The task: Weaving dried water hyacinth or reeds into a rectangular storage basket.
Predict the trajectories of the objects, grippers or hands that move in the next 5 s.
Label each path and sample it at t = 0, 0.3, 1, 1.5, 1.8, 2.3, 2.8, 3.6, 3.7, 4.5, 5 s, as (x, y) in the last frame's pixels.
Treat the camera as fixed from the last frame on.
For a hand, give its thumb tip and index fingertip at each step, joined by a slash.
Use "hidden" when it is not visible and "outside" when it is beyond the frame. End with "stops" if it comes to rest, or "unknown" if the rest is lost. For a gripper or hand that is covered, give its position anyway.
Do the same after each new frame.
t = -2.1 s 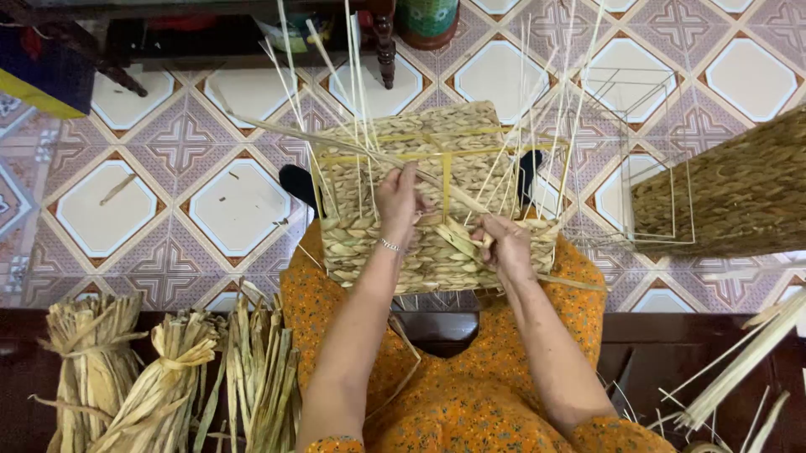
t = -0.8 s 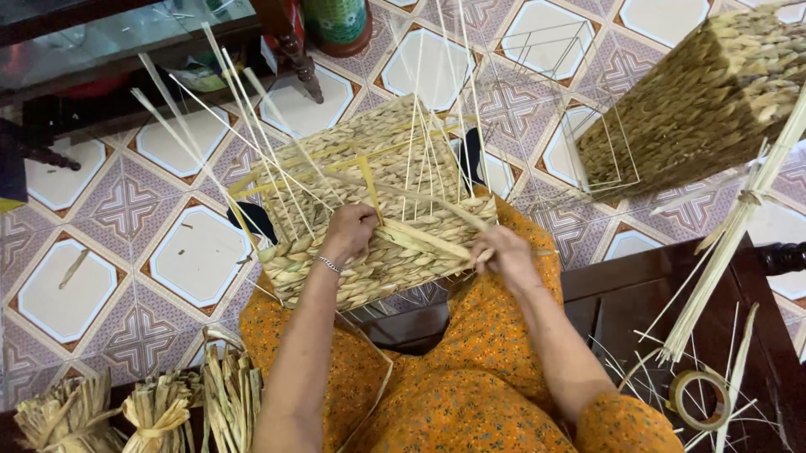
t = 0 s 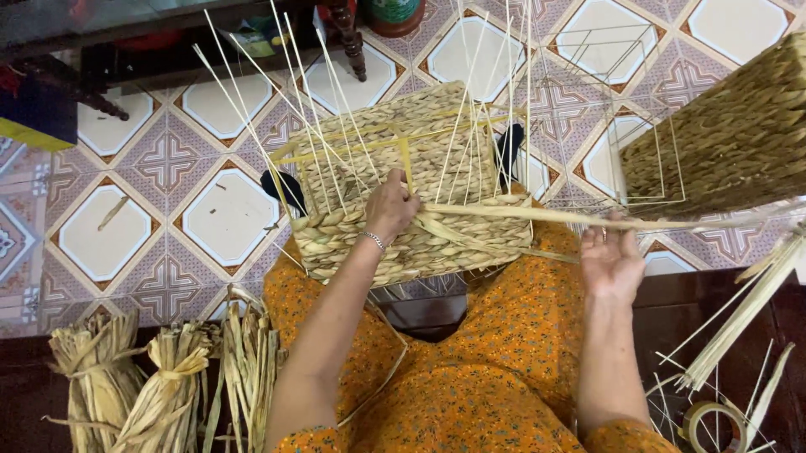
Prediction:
long dried water hyacinth strand: (567, 219) (566, 246) (593, 280) (475, 225) (518, 291) (511, 277) (520, 248) (615, 186) (625, 193) (566, 229) (592, 242)
short dried water hyacinth strand: (453, 237) (444, 227) (455, 202) (527, 159) (550, 154) (450, 200) (445, 221) (509, 243) (512, 243) (464, 220) (475, 209)
left hand: (417, 197)/(404, 179) (419, 197)/(410, 177) (407, 184)/(402, 167) (425, 223)/(436, 191) (451, 214)/(434, 198) (421, 209)/(417, 205) (427, 192)/(411, 158) (458, 213)/(448, 211) (447, 209)/(443, 201) (436, 195)/(429, 192) (450, 196)/(451, 200)
right hand: (628, 224)/(623, 218) (468, 247)/(470, 234) (474, 201)/(495, 205) (461, 170)/(463, 168) (469, 162)/(474, 160) (448, 209)/(456, 202) (445, 228)/(454, 215) (482, 187)/(492, 188) (491, 193)/(494, 198) (466, 204)/(480, 196) (485, 213)/(486, 204)

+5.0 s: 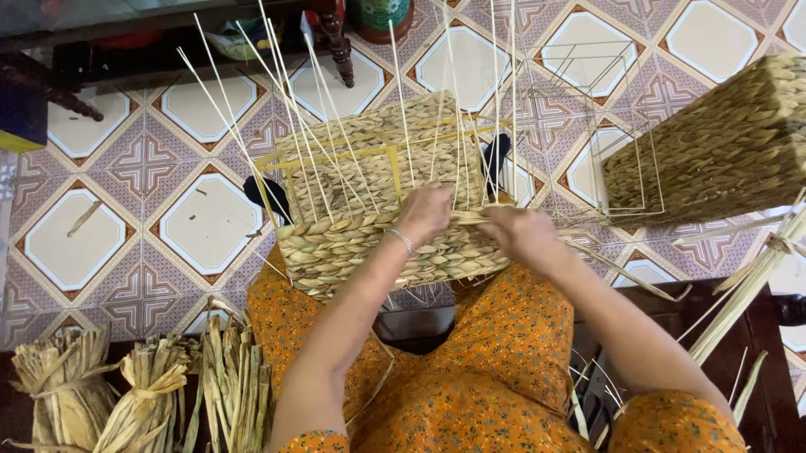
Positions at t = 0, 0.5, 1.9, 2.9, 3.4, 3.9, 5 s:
long dried water hyacinth strand: (586, 252) (518, 248) (606, 211) (615, 198) (597, 248) (502, 222) (501, 216)
short dried water hyacinth strand: (471, 218) (558, 173) (490, 217) (482, 207) (483, 214) (487, 198) (489, 212)
left hand: (446, 204)/(447, 209) (470, 239)/(455, 225) (461, 213)/(471, 209) (454, 212)/(451, 211) (450, 197)/(463, 183) (487, 234)/(474, 222) (474, 190)/(462, 155)
right hand: (482, 222)/(482, 213) (487, 191)/(489, 186) (518, 210)/(517, 203) (475, 209)/(499, 204) (502, 221)/(497, 213) (516, 185)/(509, 181) (502, 224)/(510, 217)

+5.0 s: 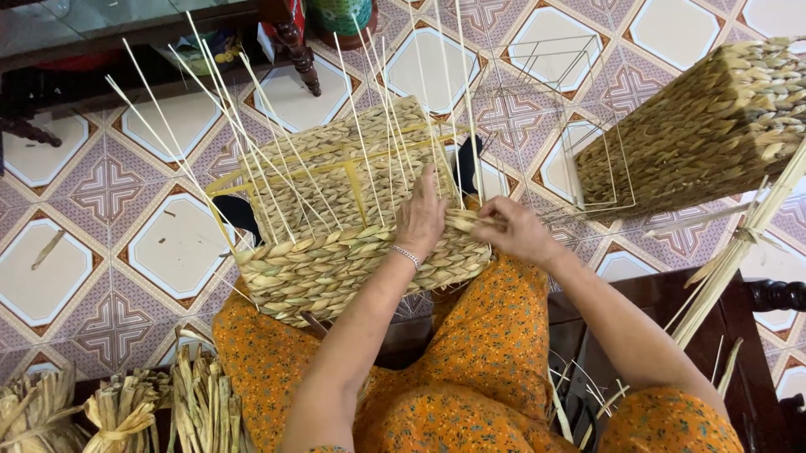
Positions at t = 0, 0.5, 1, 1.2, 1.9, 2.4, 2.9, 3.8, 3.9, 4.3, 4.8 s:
long dried water hyacinth strand: (472, 223) (624, 183) (633, 183) (618, 183) (602, 199) (593, 221) (586, 237) (564, 245) (586, 247) (553, 227) (551, 144)
short dried water hyacinth strand: (461, 219) (476, 212) (500, 244) (494, 225) (486, 229) (491, 194) (481, 217) (487, 202) (490, 204) hidden hidden
left hand: (445, 198)/(430, 165) (455, 219)/(459, 218) (468, 212)/(459, 210) (462, 209)/(461, 212) (461, 218)/(456, 213) (457, 200)/(446, 197) (463, 217)/(466, 217) (470, 209)/(470, 207) (473, 213)/(474, 201) (465, 197)/(470, 199) (461, 202)/(464, 201)
right hand: (474, 231)/(482, 222) (503, 199)/(506, 193) (502, 195)/(506, 199) (515, 202)/(514, 198) (473, 206)/(483, 196) (482, 207)/(481, 200) (480, 209)/(476, 202) (508, 196)/(505, 195) (506, 192)/(506, 192) (484, 227)/(488, 230) (479, 191)/(483, 188)

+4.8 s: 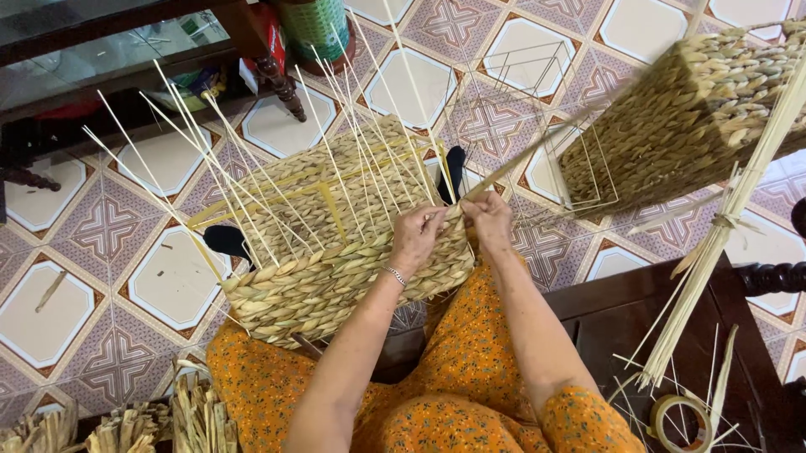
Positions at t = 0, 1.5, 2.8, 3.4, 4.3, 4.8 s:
partly woven rectangular basket: (338, 232) (336, 235) (335, 236) (337, 235) (353, 215) (356, 216)
long dried water hyacinth strand: (529, 151) (424, 212) (438, 214) (420, 314) (451, 271) (457, 281)
left hand: (445, 214)/(448, 213) (424, 261)/(420, 253) (435, 216)/(430, 222) (411, 220)/(410, 223) (177, 428)/(178, 422) (242, 412)/(241, 411)
right hand: (464, 201)/(467, 198) (452, 201)/(453, 186) (448, 207)/(442, 206) (439, 215)/(437, 211) (454, 184)/(457, 184) (462, 190)/(467, 190)

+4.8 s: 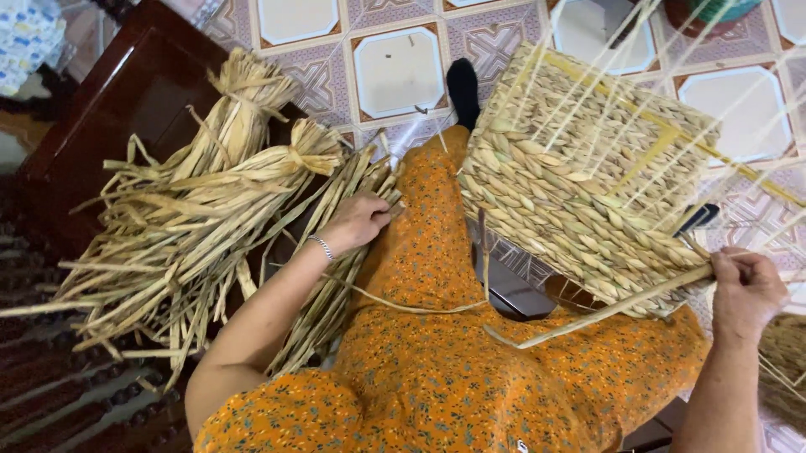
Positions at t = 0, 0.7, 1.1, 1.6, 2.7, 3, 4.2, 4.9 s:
partly woven rectangular basket: (589, 179) (605, 182) (594, 181) (596, 183) (603, 182) (589, 180) (586, 181) (596, 181)
long dried water hyacinth strand: (604, 312) (586, 317) (579, 312) (663, 258) (603, 274) (603, 272) (664, 194) (568, 252)
dried water hyacinth strand: (346, 258) (547, 187) (557, 185) (549, 196) (567, 177) (527, 210) (525, 207) (480, 204)
left hand: (389, 220)/(386, 219) (692, 260)/(697, 256) (676, 270)/(675, 262) (674, 256)/(678, 247) (623, 224)/(654, 214) (593, 232)/(595, 230) (687, 213)/(680, 213) (571, 209)/(588, 197)
right hand: (717, 260)/(724, 265) (697, 283)/(709, 289) (699, 269)/(709, 270) (695, 250)/(687, 243) (669, 258)/(660, 255) (676, 239)/(677, 248) (668, 245)/(657, 243) (656, 234)/(653, 241)

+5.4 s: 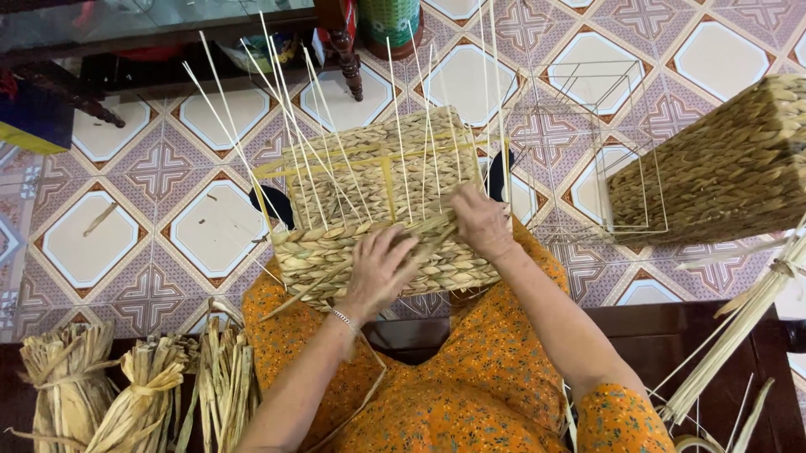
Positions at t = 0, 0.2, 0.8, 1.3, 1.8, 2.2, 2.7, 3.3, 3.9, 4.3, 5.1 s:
long dried water hyacinth strand: (409, 239) (387, 220) (402, 173) (405, 273) (407, 286) (410, 290) (398, 294) hidden hidden hidden hidden
dried water hyacinth strand: (334, 272) (325, 280) (345, 296) (406, 230) (401, 223) (406, 225) (398, 225) (384, 230) (370, 235) (380, 190) (398, 260)
dried water hyacinth strand: hidden hidden hidden hidden hidden (248, 431) (240, 372) (321, 266) (341, 252) (326, 255) (354, 243)
left hand: (427, 277)/(415, 238) (402, 225)/(410, 221) (432, 219)/(437, 225) (377, 235)/(380, 234) (213, 306)/(209, 304) (260, 355)/(260, 353) (263, 285)/(266, 275) (452, 227)/(448, 223) (387, 268)/(395, 259) (419, 220)/(412, 219) (417, 243)/(426, 234)
right hand: (462, 197)/(453, 190) (450, 217)/(443, 212) (453, 213)/(454, 209) (442, 216)/(455, 224) (459, 200)/(472, 205) (463, 208)/(476, 217) (461, 210)/(458, 201) (458, 230)/(461, 228) (444, 210)/(440, 207) (445, 222)/(438, 218) (438, 212)/(438, 217)

